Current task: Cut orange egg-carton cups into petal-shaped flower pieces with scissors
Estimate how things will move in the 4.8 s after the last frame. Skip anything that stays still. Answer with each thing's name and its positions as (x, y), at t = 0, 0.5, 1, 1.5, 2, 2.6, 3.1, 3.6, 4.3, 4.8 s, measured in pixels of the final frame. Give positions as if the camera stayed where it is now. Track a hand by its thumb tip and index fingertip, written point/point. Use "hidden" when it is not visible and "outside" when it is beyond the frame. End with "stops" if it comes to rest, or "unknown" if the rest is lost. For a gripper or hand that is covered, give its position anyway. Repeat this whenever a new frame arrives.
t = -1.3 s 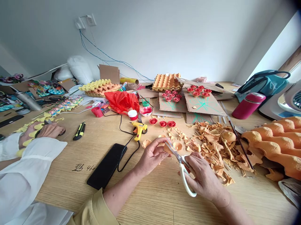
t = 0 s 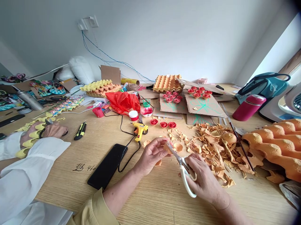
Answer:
white-handled scissors: (183, 165) (183, 164) (183, 164) (182, 165) (182, 165) (183, 165) (182, 165) (183, 164) (193, 160) (187, 162)
left hand: (169, 152)/(168, 141) (170, 153)/(167, 142) (171, 155)/(168, 143) (169, 153)/(167, 141) (170, 156)/(167, 145) (169, 154)/(167, 142) (170, 154)/(166, 143) (170, 153)/(167, 141) (163, 145)/(169, 140) (168, 152)/(169, 142)
right hand: (181, 170)/(190, 176) (180, 170)/(186, 172) (181, 171)/(186, 172) (181, 171)/(190, 177) (182, 172)/(187, 172) (182, 171)/(190, 176) (181, 172)/(189, 176) (182, 169)/(190, 177) (189, 165)/(189, 170) (185, 168)/(187, 172)

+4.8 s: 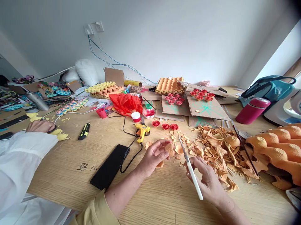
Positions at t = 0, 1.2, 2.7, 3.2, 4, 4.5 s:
white-handled scissors: (189, 164) (185, 169) (189, 163) (191, 163) (186, 167) (182, 169)
left hand: (170, 153)/(171, 143) (173, 157)/(170, 145) (170, 153)/(170, 141) (163, 146)/(171, 141) (172, 157)/(171, 143) (174, 159)/(169, 145)
right hand: (187, 170)/(188, 174) (183, 174)/(192, 180) (186, 167)/(190, 173) (187, 166)/(189, 171) (183, 170)/(187, 174) (180, 174)/(187, 177)

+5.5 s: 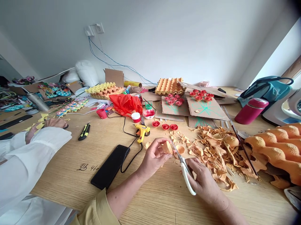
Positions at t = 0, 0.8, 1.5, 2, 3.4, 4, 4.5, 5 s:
left hand: (172, 156)/(168, 142) (166, 149)/(170, 141) (172, 155)/(168, 144) (171, 156)/(168, 144) (171, 155)/(169, 144) (173, 155)/(169, 143) (173, 157)/(169, 145) (171, 155)/(168, 142)
right hand: (182, 168)/(188, 176) (186, 167)/(188, 172) (179, 174)/(187, 178) (180, 173)/(190, 181) (182, 173)/(191, 181) (179, 173)/(187, 176) (180, 172)/(189, 179) (181, 171)/(190, 179)

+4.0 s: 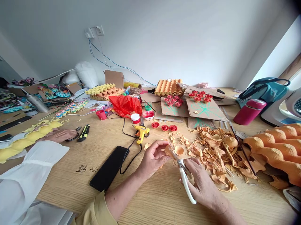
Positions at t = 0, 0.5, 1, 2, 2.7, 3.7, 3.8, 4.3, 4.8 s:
white-handled scissors: (182, 169) (182, 170) (183, 169) (188, 163) (200, 158) (212, 183) (215, 187) (216, 183) (228, 176)
round orange egg-carton cup: (169, 151) (169, 152) (168, 150) (168, 147) (170, 151) (169, 153) (172, 156) (174, 168) (174, 166)
left hand: (172, 158)/(169, 145) (172, 159)/(169, 147) (170, 157)/(168, 144) (166, 152)/(167, 141) (167, 156)/(169, 143) (171, 160)/(172, 146) (173, 164)/(175, 150) (174, 175)/(177, 165) (172, 165)/(175, 156)
right hand: (179, 175)/(186, 178) (180, 174)/(188, 181) (181, 173)/(189, 181) (184, 167)/(189, 175) (202, 159)/(190, 165) (207, 185)/(219, 196) (211, 188)/(225, 202) (209, 185)/(220, 201) (232, 175)/(221, 187)

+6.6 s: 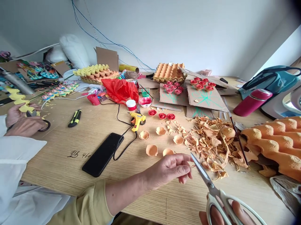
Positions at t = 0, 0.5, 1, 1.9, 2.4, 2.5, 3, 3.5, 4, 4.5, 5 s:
white-handled scissors: hidden hidden (211, 181) (198, 145) (195, 147) (194, 147) (193, 149) (192, 151) (191, 152) (190, 152) (205, 147)
rough-edged orange egg-carton cup: (152, 150) (152, 150) (152, 150) (152, 150) (152, 150) (152, 150) (152, 150) (155, 149) (162, 149) (171, 150) (181, 150)
left hand: (195, 172)/(201, 168) (210, 184)/(216, 182) (190, 185)/(187, 184) (160, 144)/(163, 146) (170, 161)/(172, 153) (170, 162)/(171, 153) (161, 161)/(161, 149) (155, 154)/(159, 156) (164, 157)/(164, 159) (165, 152)/(166, 151) (182, 141)/(183, 141)

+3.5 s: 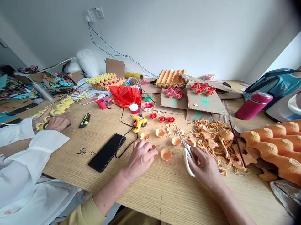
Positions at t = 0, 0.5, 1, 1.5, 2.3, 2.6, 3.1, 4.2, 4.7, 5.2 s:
white-handled scissors: (187, 151) (185, 152) (185, 152) (197, 146) (196, 147) (185, 155) (184, 157) stops
rough-edged orange egg-carton cup: (152, 148) (158, 148) (165, 148) (174, 148) (174, 144) (171, 139) (171, 140) (172, 141) (173, 144) (171, 140)
left hand: (152, 153)/(156, 155) (160, 155)/(160, 158) (162, 151)/(163, 151) (174, 139)/(176, 141) (178, 150)/(175, 138) (172, 143)/(168, 132) (173, 145)/(170, 133) (174, 147)/(172, 133) (175, 148)/(175, 136) (172, 146)/(172, 133)
right hand: (186, 155)/(193, 162) (185, 157)/(193, 164) (184, 156)/(192, 164) (188, 155)/(187, 148) (184, 156)/(186, 153) (182, 163)/(187, 164) (182, 165)/(185, 162) (183, 163)/(190, 170) (182, 164)/(187, 167) (181, 164)/(189, 170)

